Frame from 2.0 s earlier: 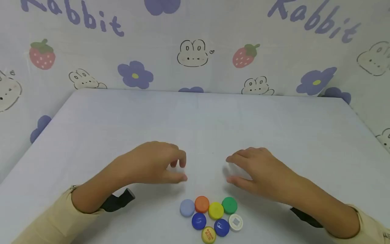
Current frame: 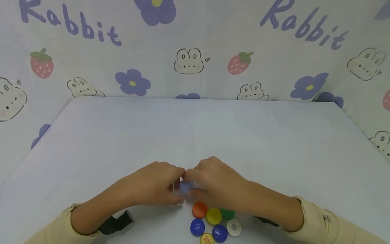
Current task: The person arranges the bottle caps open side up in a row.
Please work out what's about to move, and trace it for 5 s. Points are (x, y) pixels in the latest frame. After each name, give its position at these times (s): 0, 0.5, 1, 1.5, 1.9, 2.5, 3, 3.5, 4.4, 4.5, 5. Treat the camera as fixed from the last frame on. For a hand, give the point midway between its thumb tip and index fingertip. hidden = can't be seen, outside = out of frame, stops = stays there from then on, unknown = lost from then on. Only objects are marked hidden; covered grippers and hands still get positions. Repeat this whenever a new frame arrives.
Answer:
light blue bottle cap: (185, 188) (185, 173) (187, 169) (188, 164) (185, 157) stops
orange bottle cap: (199, 210) (199, 210) (199, 210) (199, 210) (199, 210) (199, 210) (199, 210) (201, 209) (199, 207) (198, 205) (199, 197)
left hand: (187, 187) (190, 165) (190, 168) (189, 162) (186, 156) (187, 155) (198, 181) (201, 202) (200, 203) (199, 202) (201, 195)
right hand: (191, 185) (191, 169) (193, 166) (194, 162) (191, 157) (193, 158) (203, 189) (206, 205) (203, 204) (203, 202) (201, 196)

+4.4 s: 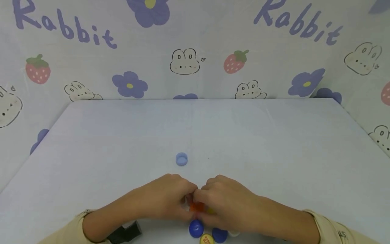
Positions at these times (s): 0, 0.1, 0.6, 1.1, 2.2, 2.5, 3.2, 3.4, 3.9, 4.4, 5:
orange bottle cap: (197, 207) (196, 205) (197, 198) (199, 193) (199, 192) (198, 183) (195, 159) stops
left hand: (198, 203) (197, 202) (199, 194) (200, 191) (200, 186) (200, 178) (196, 157) (195, 157) (195, 157) (205, 178) (224, 202)
right hand: (201, 204) (201, 201) (199, 196) (203, 190) (205, 189) (205, 180) (201, 157) (200, 158) (201, 157) (216, 178) (231, 202)

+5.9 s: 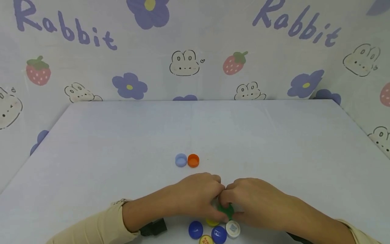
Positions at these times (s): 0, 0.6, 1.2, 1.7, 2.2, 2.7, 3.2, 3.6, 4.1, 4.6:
green bottle cap: (225, 210) (222, 199) (222, 195) (220, 194) (219, 191) (218, 194) (213, 178) (210, 162) (206, 159) (206, 159)
left hand: (224, 205) (223, 199) (222, 192) (218, 191) (219, 184) (215, 188) (211, 173) (208, 159) (205, 157) (205, 156)
right hand: (229, 208) (224, 198) (222, 193) (221, 192) (221, 187) (220, 191) (217, 174) (215, 160) (213, 158) (212, 158)

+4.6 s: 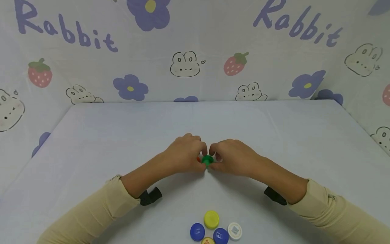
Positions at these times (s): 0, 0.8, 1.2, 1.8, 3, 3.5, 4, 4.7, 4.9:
plain yellow bottle cap: (211, 219) (211, 219) (212, 218) (212, 218) (210, 198) (212, 192) (213, 186) (214, 184) (215, 182)
left hand: (206, 158) (210, 201) (211, 211) (210, 212) (211, 194) (210, 188) (212, 180) (214, 179) (214, 177)
right hand: (214, 159) (217, 201) (216, 212) (216, 214) (215, 195) (217, 189) (219, 178) (219, 182) (219, 179)

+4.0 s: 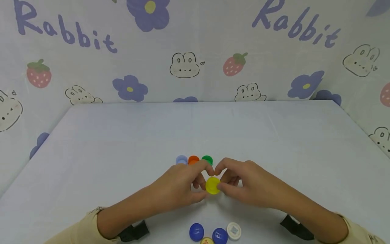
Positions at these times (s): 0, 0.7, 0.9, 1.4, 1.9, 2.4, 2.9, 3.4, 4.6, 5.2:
plain yellow bottle cap: (213, 186) (214, 185) (215, 182) (221, 166) stops
white bottle cap: (234, 231) (234, 231) (234, 231) (234, 231) (234, 231) (234, 231) (234, 231) (234, 231) (234, 232) (232, 222)
left hand: (212, 180) (213, 179) (213, 177) (219, 163) (218, 160) (218, 160) (217, 158) (222, 193) (226, 216) (227, 215)
right hand: (219, 178) (218, 182) (219, 179) (223, 165) (223, 160) (223, 160) (224, 159) (233, 196) (234, 224) (233, 217)

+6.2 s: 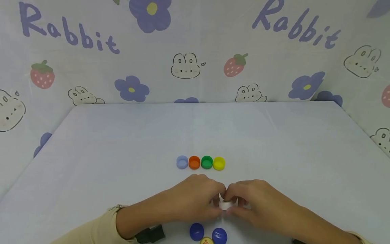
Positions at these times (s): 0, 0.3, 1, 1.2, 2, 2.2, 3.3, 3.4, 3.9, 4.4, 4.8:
white bottle cap: (226, 204) (225, 197) (229, 195) (230, 192) (232, 162) stops
left hand: (224, 201) (225, 188) (226, 190) (227, 186) (230, 160) (228, 159) (223, 193) (222, 207) (216, 225) stops
right hand: (225, 201) (226, 189) (229, 189) (230, 188) (235, 162) (233, 161) (228, 198) (225, 207) (216, 228) (217, 226) (220, 225)

